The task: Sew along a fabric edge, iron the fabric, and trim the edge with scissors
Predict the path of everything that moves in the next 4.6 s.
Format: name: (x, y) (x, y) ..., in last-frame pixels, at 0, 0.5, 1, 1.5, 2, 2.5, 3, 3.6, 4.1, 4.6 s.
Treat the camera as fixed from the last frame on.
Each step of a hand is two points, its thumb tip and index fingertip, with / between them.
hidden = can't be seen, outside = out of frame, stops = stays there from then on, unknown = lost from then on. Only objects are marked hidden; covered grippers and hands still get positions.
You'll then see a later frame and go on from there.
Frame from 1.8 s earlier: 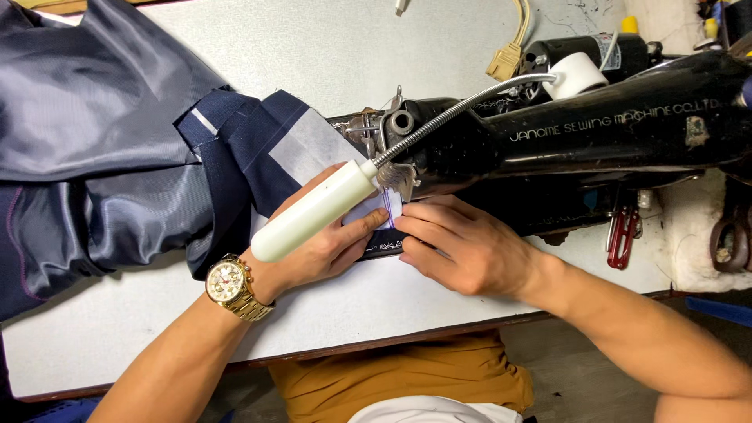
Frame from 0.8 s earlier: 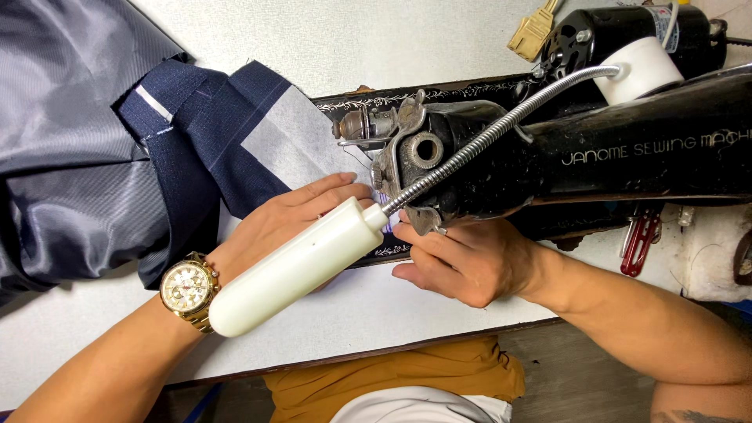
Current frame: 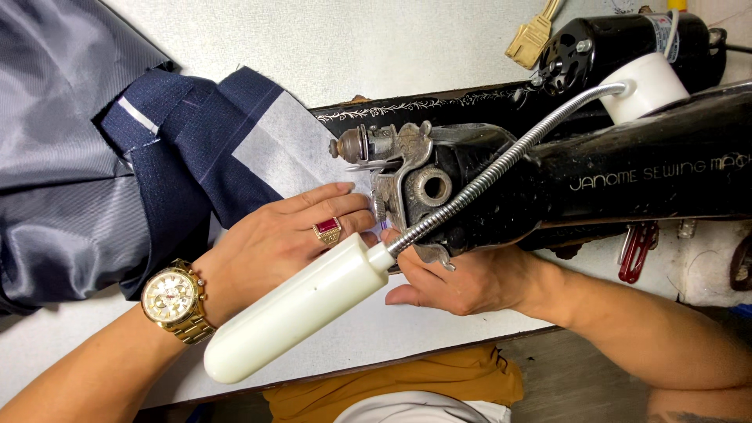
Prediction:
navy garment with satin lining: (129, 159) (127, 145) (119, 141) (117, 139) (118, 133) (114, 137) (101, 136) (80, 131) (64, 132) (50, 135)
left hand: (356, 266)/(382, 235) (352, 251)/(378, 226) (351, 235)/(374, 217) (349, 222)/(371, 210) (351, 211)/(370, 197) (345, 206)/(367, 192) (345, 198)/(365, 190) (353, 227)/(370, 199) (345, 209)/(365, 188) (345, 204)/(364, 183)
right hand: (382, 298)/(398, 244) (384, 295)/(393, 234) (385, 291)/(395, 228) (381, 288)/(404, 235) (483, 272)/(478, 247) (714, 227)/(642, 229) (721, 227)/(652, 205) (714, 227)/(634, 210) (706, 222)/(635, 231) (709, 223)/(637, 232)

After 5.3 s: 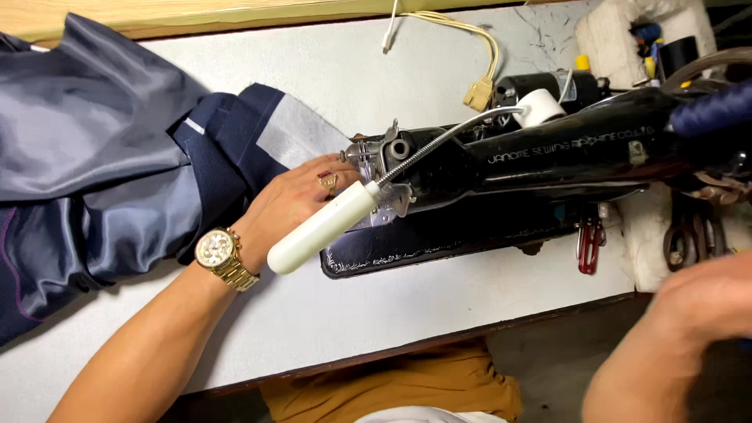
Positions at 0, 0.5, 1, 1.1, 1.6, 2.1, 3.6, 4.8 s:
navy garment with satin lining: (147, 170) (114, 193) (103, 184) (110, 191) (107, 239) (124, 296) (121, 331) outside
red thread snips: (589, 243) (589, 243) (589, 243) (589, 243) (589, 243) (586, 242) (438, 334) hidden
sewing machine handwheel: (711, 80) (726, 109) (742, 143) (742, 143) (742, 143) (742, 143) hidden hidden
left hand: (360, 217)/(366, 192) (343, 225)/(353, 204) (363, 198)/(346, 165) (367, 209)/(342, 164) (377, 216)/(351, 188) (338, 332)/(320, 350) (316, 403)/(318, 393) outside

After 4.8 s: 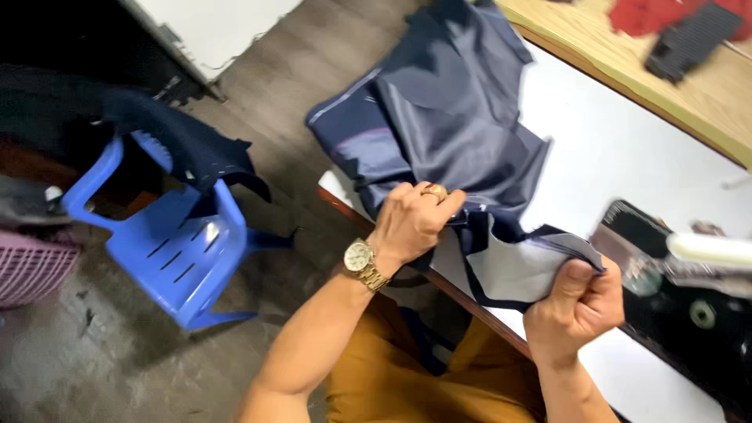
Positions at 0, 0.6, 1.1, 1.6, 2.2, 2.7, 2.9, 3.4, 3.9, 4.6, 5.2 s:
navy garment with satin lining: (447, 153) outside outside outside outside outside outside outside outside outside outside
left hand: (436, 207)/(455, 198) outside outside outside outside outside outside outside outside outside outside
right hand: (581, 264)/(571, 257) (17, 69)/(44, 104) outside outside outside outside outside outside outside outside outside

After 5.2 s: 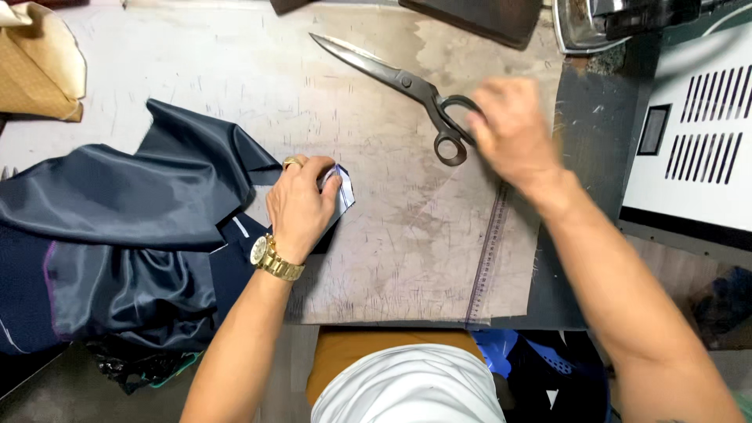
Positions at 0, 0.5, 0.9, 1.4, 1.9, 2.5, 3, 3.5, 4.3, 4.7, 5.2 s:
navy garment with satin lining: (153, 229) (136, 240) (136, 237) (135, 236) (128, 237) (143, 245) (147, 251) (129, 244) (135, 236) (140, 243) (144, 245)
steam iron with teal hose: (611, 21) (605, 5) (588, 101) (404, 207) (402, 201) (584, 156) (515, 183) (390, 207) (375, 179) (373, 177) (584, 150)
left hand: (335, 180)/(330, 171) (317, 187)/(333, 172) (333, 187)/(328, 173) (328, 191)/(330, 174) (326, 189)/(327, 168) (331, 192)/(314, 171) (330, 195)/(321, 179) (318, 199)/(316, 177) (306, 192)/(311, 172) (303, 190)/(308, 169) (321, 201)/(307, 180)
right hand: (474, 112)/(482, 93) outside (625, 40)/(634, 65) (376, 212)/(407, 210) (370, 197)/(405, 197) (592, 112)/(613, 153) (517, 156)/(520, 162) (361, 199)/(394, 202) (351, 163)/(384, 168) (350, 162)/(383, 167) (602, 97)/(605, 131)

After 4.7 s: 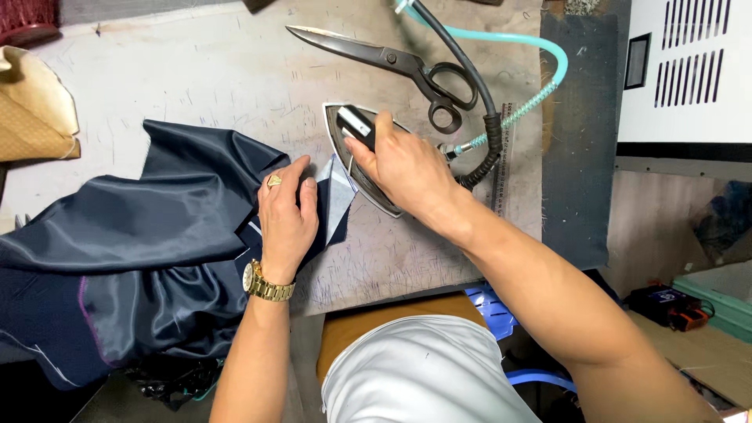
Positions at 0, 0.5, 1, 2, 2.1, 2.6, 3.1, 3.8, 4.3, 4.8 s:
navy garment with satin lining: (165, 258) (167, 258) (174, 264) (154, 263) (157, 260) (167, 260) (170, 264) (174, 259) stops
large metal tailor's scissors: (402, 63) (402, 63) (402, 63) (404, 221) (409, 226) (410, 236) (409, 237) (410, 238) (410, 238) (435, 199)
steam iron with teal hose: (374, 155) (572, 92) (589, 66) stops
left hand: (308, 181)/(308, 159) (327, 187)/(310, 170) (327, 191)/(324, 192) (323, 196)/(335, 194) (325, 197)/(336, 195) (335, 202)/(345, 204) (337, 207)/(347, 210) (339, 208)/(349, 210) (339, 206)/(350, 208) (364, 233)/(373, 231)
right hand: (352, 144)/(383, 143) (586, 35)/(593, 68) (553, 106)/(572, 67) (442, 262)/(436, 260) (446, 267)/(433, 255) (447, 281)/(429, 255) (444, 283)/(428, 257) (443, 281)/(428, 261) (442, 280)/(428, 262) (462, 254)/(452, 244)

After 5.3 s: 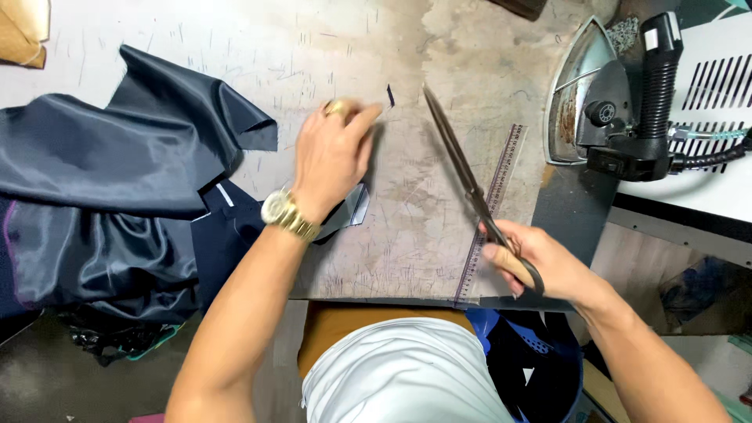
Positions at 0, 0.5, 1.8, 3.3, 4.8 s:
navy garment with satin lining: (135, 194) (135, 194) outside (182, 370) (241, 200)
large metal tailor's scissors: (476, 195) (464, 101) (376, 74) stops
left hand: (369, 132)/(377, 114) (310, 348)/(309, 358) unknown
right hand: (483, 256)/(482, 254) (453, 162)/(470, 144) (358, 171)/(365, 150) (618, 247)/(619, 245) (277, 237)/(276, 195)

